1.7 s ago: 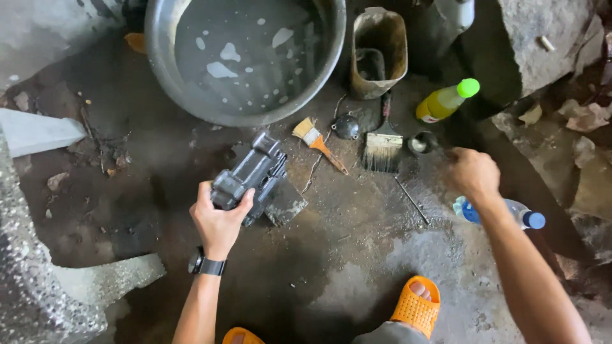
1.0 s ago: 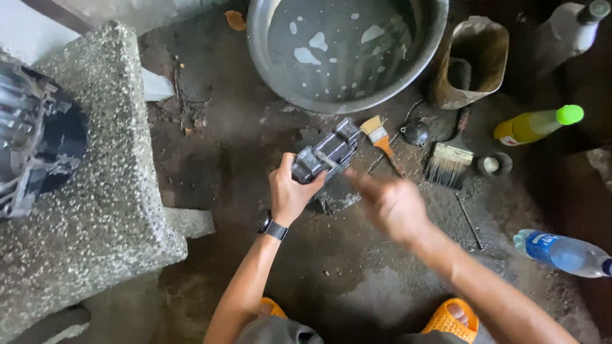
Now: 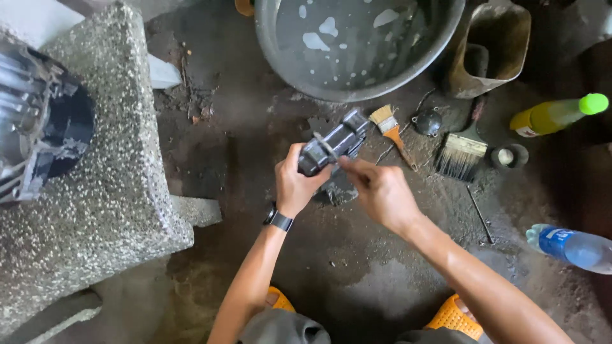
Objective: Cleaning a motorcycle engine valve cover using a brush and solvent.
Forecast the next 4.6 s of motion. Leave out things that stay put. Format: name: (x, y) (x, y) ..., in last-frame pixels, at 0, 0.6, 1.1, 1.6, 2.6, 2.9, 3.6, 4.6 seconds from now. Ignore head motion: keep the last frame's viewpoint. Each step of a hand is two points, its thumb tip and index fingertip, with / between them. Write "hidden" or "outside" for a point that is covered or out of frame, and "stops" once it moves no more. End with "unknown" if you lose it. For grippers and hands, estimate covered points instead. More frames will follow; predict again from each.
dark metal valve cover: (333, 145) (333, 148) (334, 148) (336, 151) (340, 148) (342, 143) (333, 145) (322, 159)
toothbrush: (335, 157) (373, 137) (369, 141) (374, 136) (345, 178) (338, 169) (335, 174) (325, 182)
left hand: (329, 164)/(312, 148) (329, 164)/(310, 149) (334, 167)/(316, 152) (337, 171)/(320, 158) (339, 168)/(319, 157) (342, 167)/(321, 153) (333, 164)/(314, 149) (311, 182)/(297, 166)
right hand: (354, 183)/(343, 166) (385, 163)/(376, 144) (385, 157)/(377, 140) (390, 162)/(383, 145) (367, 192)/(357, 175) (360, 196)/(346, 174) (352, 198)/(343, 176) (347, 211)/(334, 186)

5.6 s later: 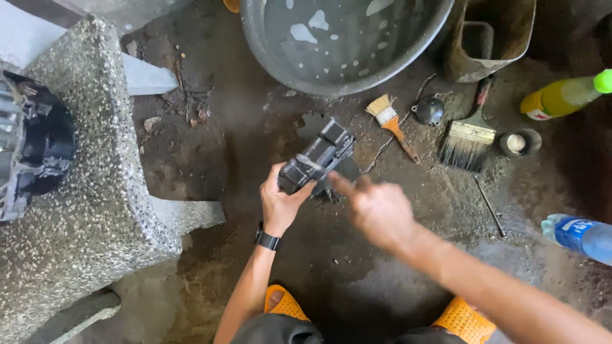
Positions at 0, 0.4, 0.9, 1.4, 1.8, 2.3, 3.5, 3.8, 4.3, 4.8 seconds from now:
dark metal valve cover: (318, 158) (319, 158) (316, 158) (331, 155) (337, 156) (337, 157) (335, 157) (336, 156) (338, 151) (332, 153)
toothbrush: (324, 172) (338, 160) (342, 158) (369, 188) (352, 186) (377, 151) (373, 165) (348, 152) (361, 147) (395, 174)
left hand: (311, 181)/(296, 165) (313, 181)/(298, 165) (312, 178)/(297, 165) (291, 167)/(295, 160) (304, 166)/(306, 162) (305, 167)/(306, 164) (324, 162)/(297, 149) (320, 156)/(306, 150) (321, 152)/(303, 143) (318, 151)/(298, 140)
right hand: (357, 205)/(333, 167) (364, 205)/(341, 169) (360, 196)/(344, 168) (383, 202)/(376, 189) (374, 198)/(363, 188) (396, 172)/(377, 161) (393, 183)/(378, 167) (374, 162)/(352, 150) (375, 168)/(365, 155) (405, 189)/(396, 176)

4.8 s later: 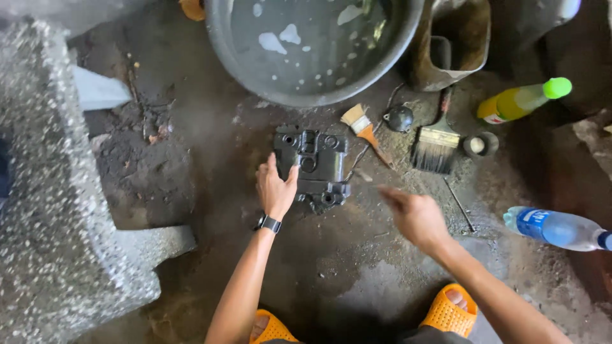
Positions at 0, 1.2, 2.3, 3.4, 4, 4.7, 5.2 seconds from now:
dark metal valve cover: (310, 166) (323, 156) (317, 165) (314, 167) (303, 160) (299, 157) (297, 156)
toothbrush: (377, 186) (490, 148) (349, 167) (351, 171) (324, 179) (330, 165) (330, 166)
left hand: (296, 166)/(272, 154) (332, 198)/(316, 146) (303, 186)/(297, 165) (301, 185)/(294, 164) (295, 183)/(287, 165) (292, 179)/(281, 161) (293, 179)/(280, 160)
right hand: (388, 201)/(378, 188) (500, 162)/(495, 149) (364, 181)/(354, 182) (370, 190)/(353, 183) (346, 193)/(341, 195) (346, 194)/(337, 178) (352, 194)/(337, 182)

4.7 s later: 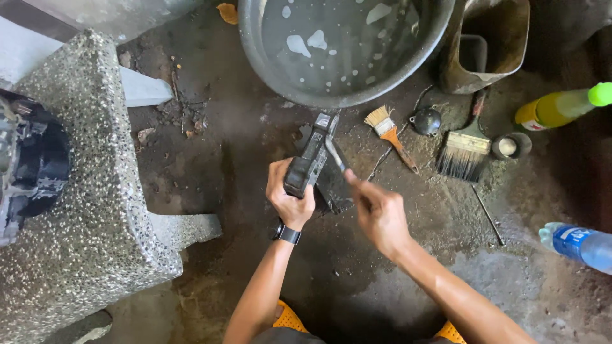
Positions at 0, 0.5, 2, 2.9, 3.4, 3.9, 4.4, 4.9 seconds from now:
dark metal valve cover: (312, 156) (310, 155) (316, 164) (328, 169) (330, 171) (328, 170) (307, 161) (311, 163)
toothbrush: (341, 165) (342, 166) (366, 163) (367, 157) (364, 162) (381, 144) (373, 164) (352, 169)
left hand: (305, 177)/(294, 159) (305, 177)/(294, 158) (311, 185)/(301, 166) (321, 190)/(312, 167) (322, 194)/(314, 172) (314, 194)/(307, 173) (280, 164)/(288, 146) (288, 161)/(292, 149)
right hand: (356, 194)/(347, 178) (362, 194)/(347, 182) (387, 178)/(378, 161) (381, 182)/(371, 163) (380, 191)/(369, 170) (392, 166)/(384, 152) (393, 169)/(387, 161) (377, 159)/(372, 160)

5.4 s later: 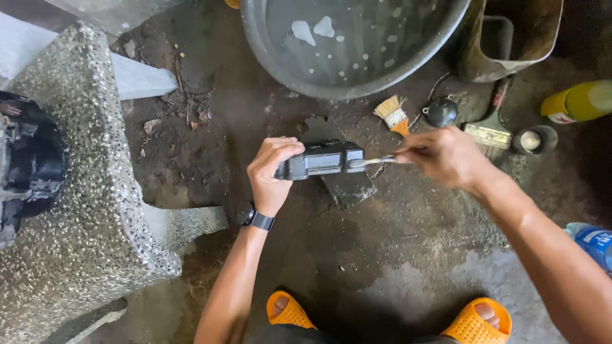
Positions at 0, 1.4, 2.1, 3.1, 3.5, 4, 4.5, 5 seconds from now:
dark metal valve cover: (320, 160) (279, 163) (279, 163) (314, 167) (307, 169) stops
toothbrush: (382, 160) (340, 165) (337, 167) (403, 171) (342, 179) (341, 176) (343, 168) (360, 181)
left hand: (297, 159)/(300, 148) (252, 161)/(255, 153) (248, 175)/(248, 158) (305, 170)/(315, 149) (312, 167)/(313, 158) (317, 166)/(314, 157) (317, 163)/(311, 157) (320, 170)/(316, 163)
right hand: (395, 158)/(394, 157) (354, 173)/(354, 173) (341, 176)/(343, 175) (410, 186)/(410, 189) (357, 181)/(358, 177) (364, 179)/(366, 172) (364, 173)/(368, 180) (375, 187)/(373, 179)

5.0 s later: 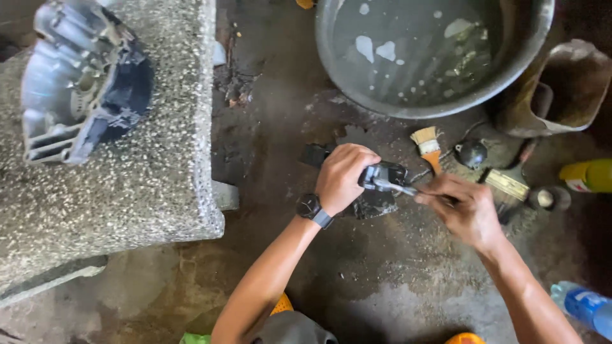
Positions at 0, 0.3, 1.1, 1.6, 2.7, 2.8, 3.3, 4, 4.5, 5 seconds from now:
dark metal valve cover: (359, 169) (363, 171) (365, 169) (365, 163) (356, 164) (357, 162) (372, 160) (373, 168) (377, 166) (367, 166)
toothbrush: (406, 190) (395, 189) (410, 186) (402, 186) (382, 181) (376, 176) (404, 184) (557, 218) (575, 217) (426, 173)
left hand: (372, 172)/(375, 163) (371, 169)/(374, 160) (371, 170)/(371, 157) (371, 166)/(378, 148) (342, 166)/(354, 148) (340, 161)/(351, 144) (343, 156)/(358, 132) (354, 179)/(365, 146) (353, 177)/(361, 152) (370, 181)/(361, 149)
right hand: (421, 199)/(421, 192) (420, 195)/(419, 192) (427, 194)/(427, 188) (417, 228)/(414, 200) (393, 211)/(388, 189) (386, 208)/(385, 189) (410, 211)/(410, 191) (564, 229)/(560, 223) (575, 237)/(578, 228) (453, 183)/(437, 173)

